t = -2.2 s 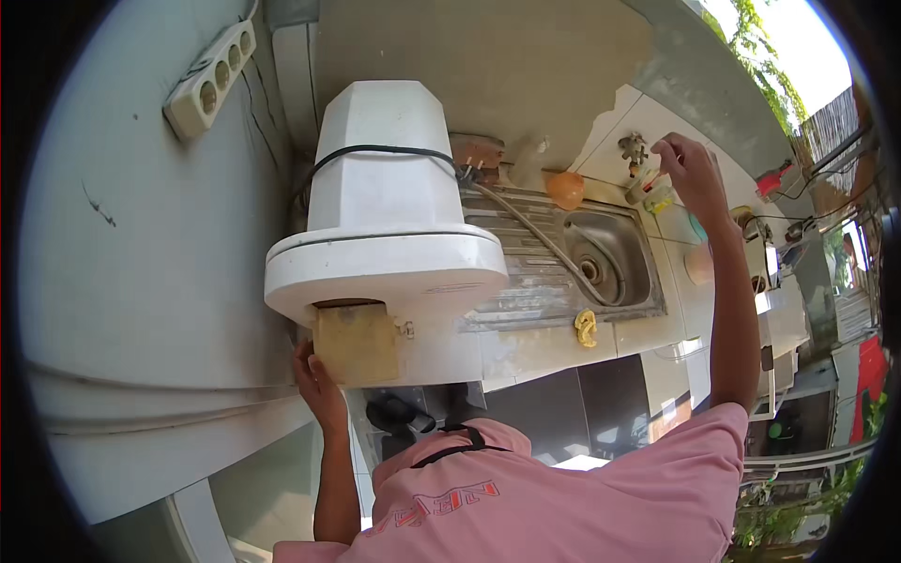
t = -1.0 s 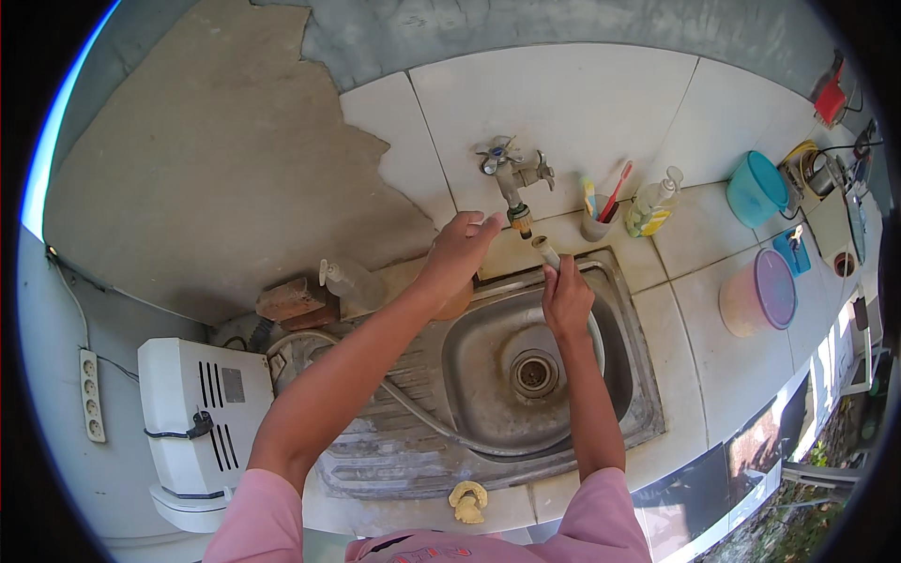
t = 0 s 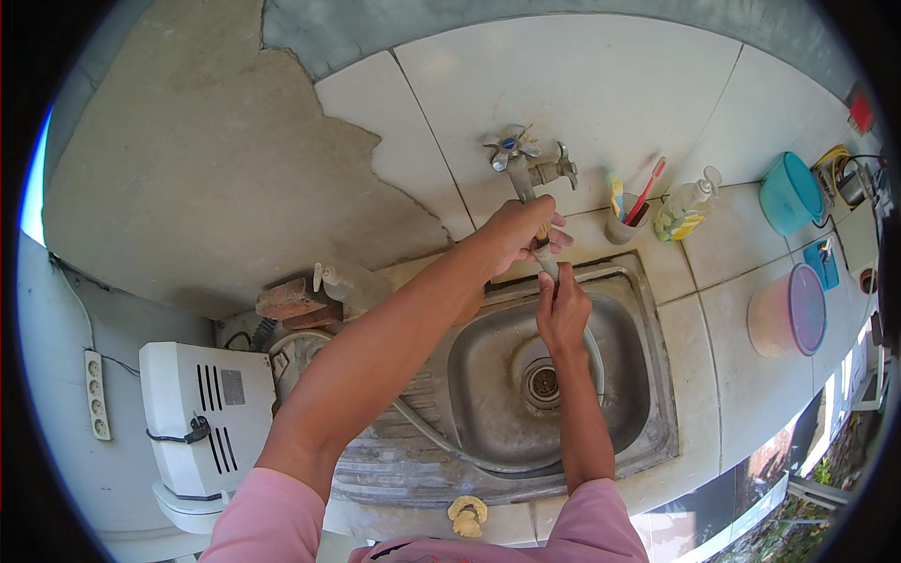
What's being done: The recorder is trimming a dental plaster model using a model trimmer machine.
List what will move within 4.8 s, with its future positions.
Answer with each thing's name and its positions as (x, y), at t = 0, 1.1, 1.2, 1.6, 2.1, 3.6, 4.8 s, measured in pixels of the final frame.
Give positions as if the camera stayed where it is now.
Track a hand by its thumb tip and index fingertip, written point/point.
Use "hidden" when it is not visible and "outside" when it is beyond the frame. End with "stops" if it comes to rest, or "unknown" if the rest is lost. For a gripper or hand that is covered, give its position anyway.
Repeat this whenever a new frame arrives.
black power cord with plug: (177, 439) (177, 439) (177, 439) (177, 439) (177, 439) (129, 403) (151, 419)
left hand: (554, 206)/(562, 224) (554, 205)/(570, 228) (536, 192)/(546, 227) (207, 441)/(218, 420) (131, 459)/(131, 450) (147, 475)/(155, 461) (148, 462)/(153, 449)
right hand: (545, 274)/(556, 273) (559, 243)/(548, 285) (547, 240)/(526, 269) (609, 351)/(602, 343) (237, 429)/(251, 429) (106, 378)/(112, 369) (78, 373)/(82, 347)

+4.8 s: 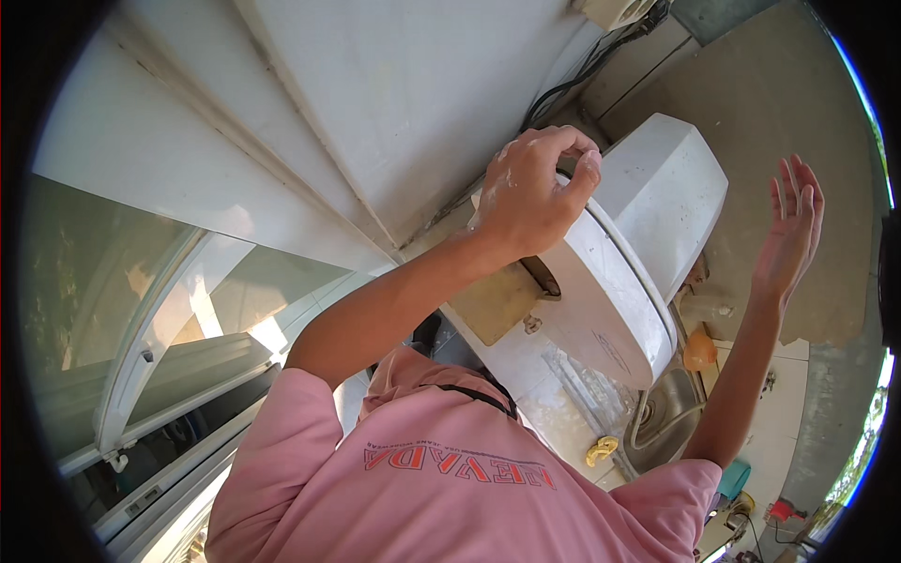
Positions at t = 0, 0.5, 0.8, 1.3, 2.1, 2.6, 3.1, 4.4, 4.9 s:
left hand: (587, 152)/(580, 141) (551, 161)/(549, 178) (553, 156)/(549, 175) (554, 153)/(546, 167) (353, 373)/(348, 355) (381, 397)/(378, 382) (388, 395)/(385, 380) (398, 391)/(397, 377) (397, 391)/(398, 378)
right hand: (814, 188)/(802, 163) (736, 479)/(737, 467) (689, 510)/(687, 500) (696, 479)/(695, 471) (770, 371)/(770, 379) (770, 362)/(770, 365) (770, 366)/(774, 362) stops

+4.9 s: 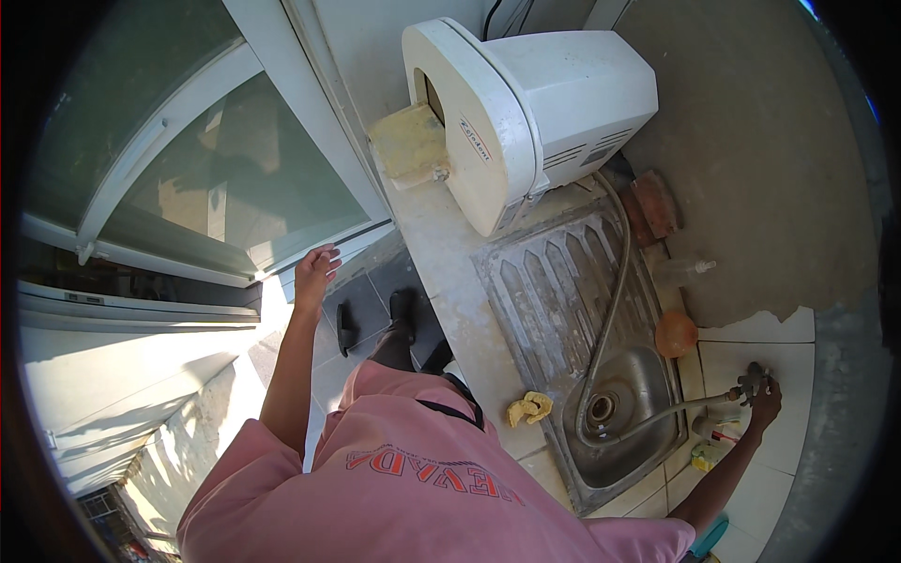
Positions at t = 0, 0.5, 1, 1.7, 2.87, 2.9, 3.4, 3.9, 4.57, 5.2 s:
left hand: (326, 252)/(333, 247) (331, 256)/(338, 250) (329, 261)/(336, 256) (332, 260)/(340, 255) (333, 265)/(340, 259) (333, 266)/(340, 259) (371, 237)/(379, 235) (381, 220)/(390, 223) (385, 223)/(387, 227) (382, 236)/(389, 238)
right hand: (765, 379)/(771, 377) (764, 382)/(770, 376) (765, 378)/(770, 376) (765, 378)/(773, 379) (767, 378)/(780, 377) (769, 378)/(783, 377) (697, 420)/(713, 414) (587, 410)/(603, 405) (505, 437)/(521, 433) (497, 458)/(498, 464)

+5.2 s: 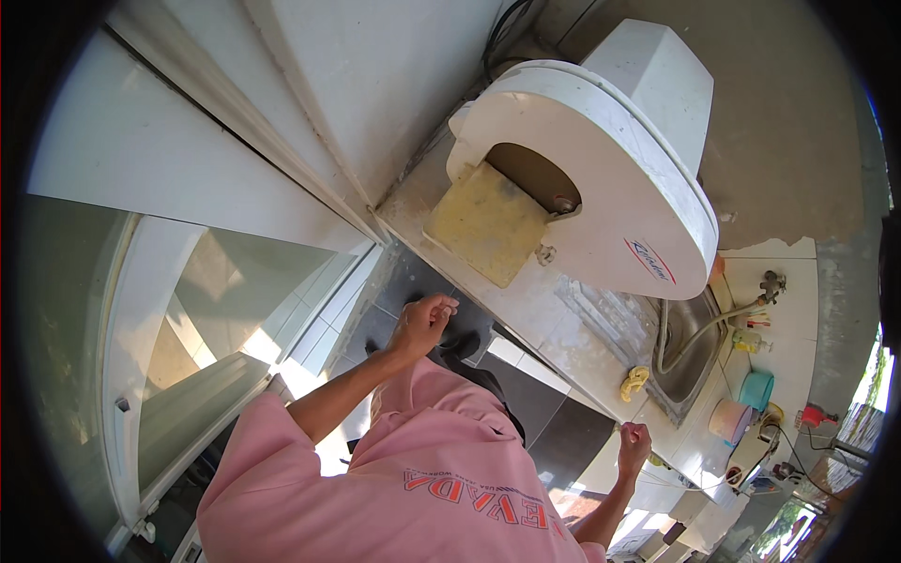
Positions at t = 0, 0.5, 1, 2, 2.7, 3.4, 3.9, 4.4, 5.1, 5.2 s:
yellow dental plaster model: (639, 376) (639, 376) (637, 373) (514, 242) (513, 202) (521, 188) stops
left hand: (444, 306)/(450, 302) (545, 355)/(550, 348) (581, 390)/(584, 384) (492, 286)/(503, 262) (490, 239)/(500, 210) (495, 228)/(497, 210) stops
right hand: (625, 427)/(627, 431) (633, 416)/(631, 415) (636, 365)/(638, 360) (518, 258)/(527, 253) (516, 253)/(529, 230) (512, 248)/(527, 222) stops

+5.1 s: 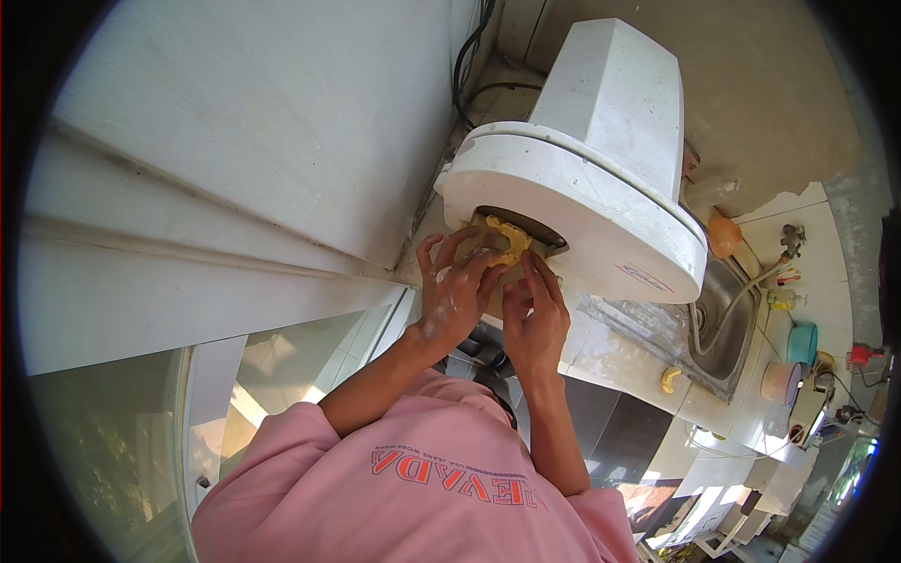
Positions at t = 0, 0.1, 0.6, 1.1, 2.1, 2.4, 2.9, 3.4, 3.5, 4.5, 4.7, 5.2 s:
left hand: (497, 269)/(496, 255) (497, 269)/(497, 255) (496, 271)/(495, 251) (476, 241)/(485, 218) (472, 248)/(481, 230) (473, 250)/(479, 238) (474, 260)/(478, 253) (480, 271)/(482, 266) (480, 274)/(482, 269) (495, 279)/(494, 228) (500, 279)/(498, 229) (503, 280)/(496, 230)
right hand: (516, 289)/(526, 259) (516, 289)/(526, 258) (517, 293)/(530, 263) (489, 277)/(524, 260) (504, 280)/(527, 258) (511, 282)/(528, 257) (522, 280)/(531, 254) (534, 275)/(543, 271) (535, 274)/(543, 273) (526, 283)/(531, 262) (530, 281)/(532, 261) (532, 278)/(532, 259)

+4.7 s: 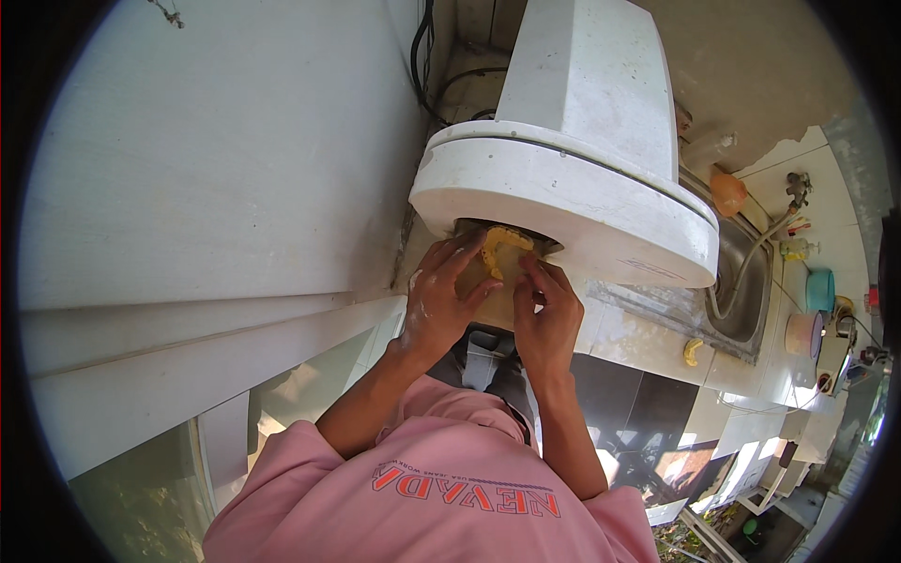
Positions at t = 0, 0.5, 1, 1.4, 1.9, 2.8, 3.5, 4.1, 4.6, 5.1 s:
yellow dental plaster model: (501, 242) (500, 242) (499, 243) (495, 245) (482, 276) (491, 263) (489, 262) (493, 245) (493, 231) (499, 223)
left hand: (497, 284)/(485, 232) (500, 284)/(483, 233) (503, 283)/(482, 235) (500, 283)/(477, 238) (489, 297)/(472, 255) (488, 290)/(481, 267) (483, 268)/(477, 245) (480, 246)/(477, 237) (485, 227)/(481, 227) (488, 222)/(472, 223)
right hand: (528, 280)/(528, 258) (530, 277)/(527, 256) (533, 271)/(528, 252) (527, 271)/(524, 251) (530, 279)/(524, 251) (526, 288)/(525, 263) (511, 292)/(512, 271) (531, 267)/(524, 253) (524, 257)/(520, 242) (523, 256)/(521, 236)

